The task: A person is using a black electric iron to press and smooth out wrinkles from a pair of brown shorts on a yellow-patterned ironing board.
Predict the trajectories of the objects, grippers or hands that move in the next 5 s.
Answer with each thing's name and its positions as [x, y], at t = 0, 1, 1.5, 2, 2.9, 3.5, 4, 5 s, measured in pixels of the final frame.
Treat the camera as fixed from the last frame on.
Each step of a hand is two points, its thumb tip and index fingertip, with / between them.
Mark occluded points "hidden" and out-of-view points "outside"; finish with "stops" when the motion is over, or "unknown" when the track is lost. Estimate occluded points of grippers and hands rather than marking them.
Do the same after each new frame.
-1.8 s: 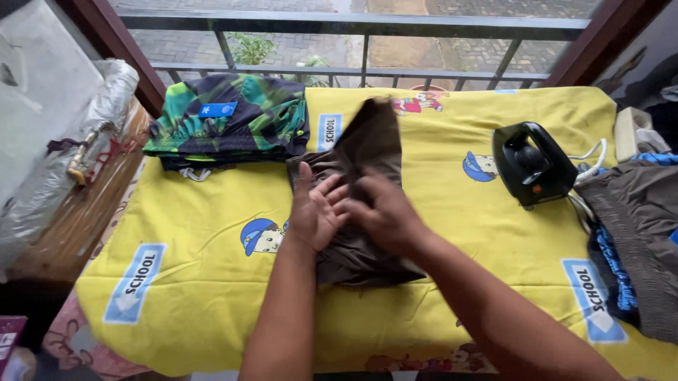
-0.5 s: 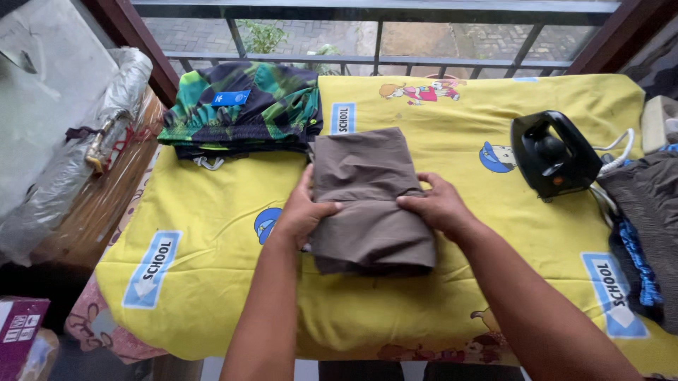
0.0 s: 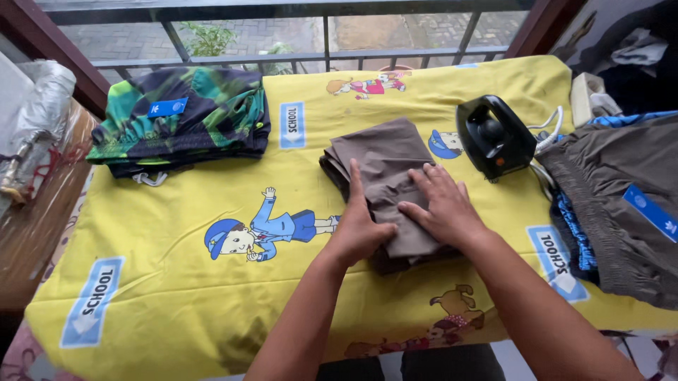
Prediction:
black electric iron: [495, 137] [495, 137] [495, 137] [495, 137] [493, 140] [443, 192] [436, 232] [442, 183]
left hand: [398, 226]/[352, 156] [416, 210]/[389, 157] [430, 264]/[409, 195] [391, 176]/[361, 149] [427, 254]/[393, 199] [423, 254]/[386, 199] [376, 214]/[355, 183] [406, 251]/[380, 198]
right hand: [400, 203]/[409, 174] [407, 149]/[414, 139] [369, 145]/[380, 125] [390, 174]/[401, 151] [479, 120]/[501, 108] [431, 168]/[448, 158] [437, 237]/[442, 213] [429, 164]/[454, 156]

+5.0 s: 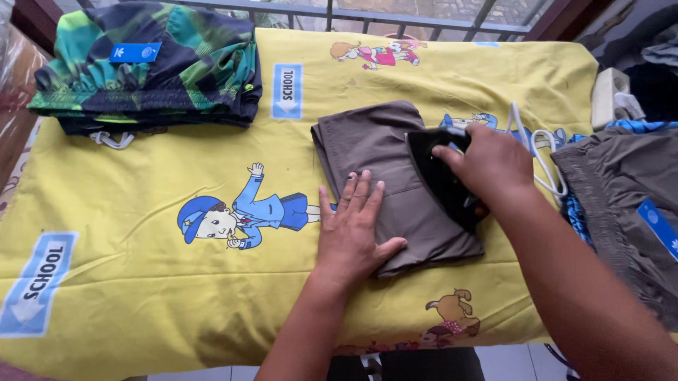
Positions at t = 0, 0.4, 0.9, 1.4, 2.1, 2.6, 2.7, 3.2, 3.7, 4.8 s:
folded brown shorts: [394, 190] [394, 190] [394, 190] [394, 190] [394, 190] [394, 190] [394, 190] [394, 190] [403, 178] [368, 174]
black electric iron: [451, 175] [415, 130] [419, 128] [365, 137] [420, 130] [467, 174] [466, 176] [486, 212] [519, 174] [519, 174]
left hand: [404, 246]/[381, 185] [404, 248]/[383, 186] [406, 248]/[370, 178] [406, 246]/[367, 177] [405, 246]/[367, 179] [406, 245]/[368, 177] [404, 244]/[366, 177] [398, 267]/[404, 229] [381, 254]/[395, 228] [335, 155]/[303, 115]
right hand: [439, 152]/[466, 145] [399, 110]/[424, 103] [407, 119]/[424, 104] [354, 130]/[363, 107] [403, 114]/[427, 108] [455, 133]/[484, 151] [449, 136]/[478, 157] [477, 180]/[505, 185] [436, 245]/[462, 184] [393, 166]/[409, 130]

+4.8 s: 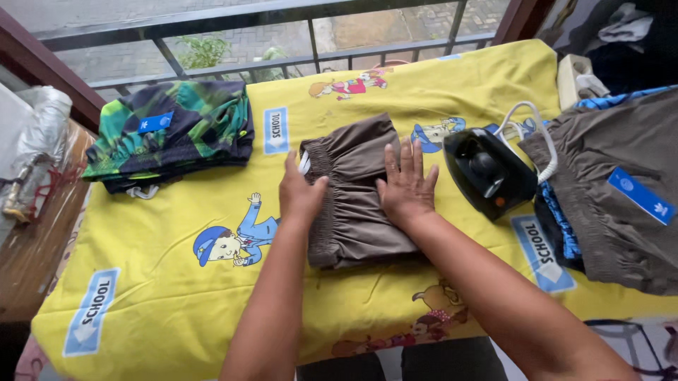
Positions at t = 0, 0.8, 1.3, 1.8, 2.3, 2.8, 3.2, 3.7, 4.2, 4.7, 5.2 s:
black electric iron: [488, 171] [484, 176] [391, 187] [410, 234] [374, 245] [353, 235] [345, 248] [354, 244] [346, 182] [355, 157] [407, 161]
left hand: [325, 181]/[293, 152] [390, 239]/[357, 190] [353, 208]/[340, 177] [360, 221]/[355, 188] [324, 196]/[323, 175] [243, 203]/[268, 178] [238, 204]/[263, 181] [319, 210]/[307, 174] [355, 229]/[331, 189] stops
right hand: [378, 183]/[387, 149] [466, 150]/[479, 132] [378, 157]/[383, 138] [403, 208]/[409, 184] [366, 237]/[363, 203] [344, 227]/[334, 201] [342, 246]/[325, 221] [353, 236]/[347, 206] [335, 166]/[348, 149] [340, 144]/[348, 128] [389, 142]/[412, 131]

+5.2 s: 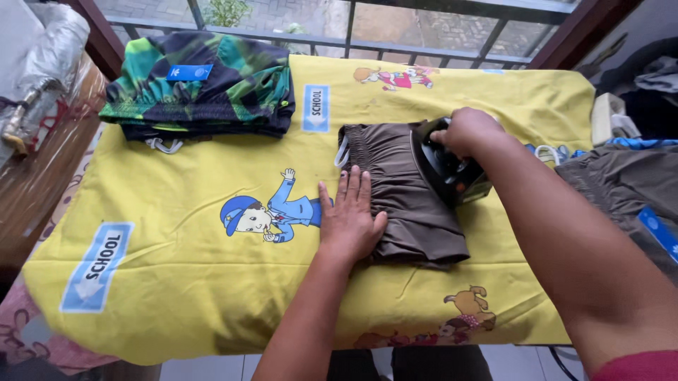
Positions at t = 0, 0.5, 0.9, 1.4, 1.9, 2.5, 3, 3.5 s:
folded brown shorts: [403, 195] [403, 195] [400, 190] [403, 193] [408, 194] [394, 196] [351, 201] [355, 199]
black electric iron: [449, 161] [469, 224] [476, 236] [507, 221] [532, 160] [518, 163] stops
left hand: [384, 217]/[366, 176] [379, 214]/[363, 173] [376, 210]/[346, 164] [375, 193]/[353, 192] [375, 193]/[372, 182] [359, 201]/[353, 190] [362, 230]/[336, 224] [305, 191]/[290, 192]
right hand: [431, 138]/[453, 132] [453, 193]/[475, 191] [460, 202]/[480, 202] [488, 186]/[509, 185] [546, 156]/[561, 157] [436, 227]/[457, 221] [398, 162]/[403, 150] [387, 213]/[403, 196]

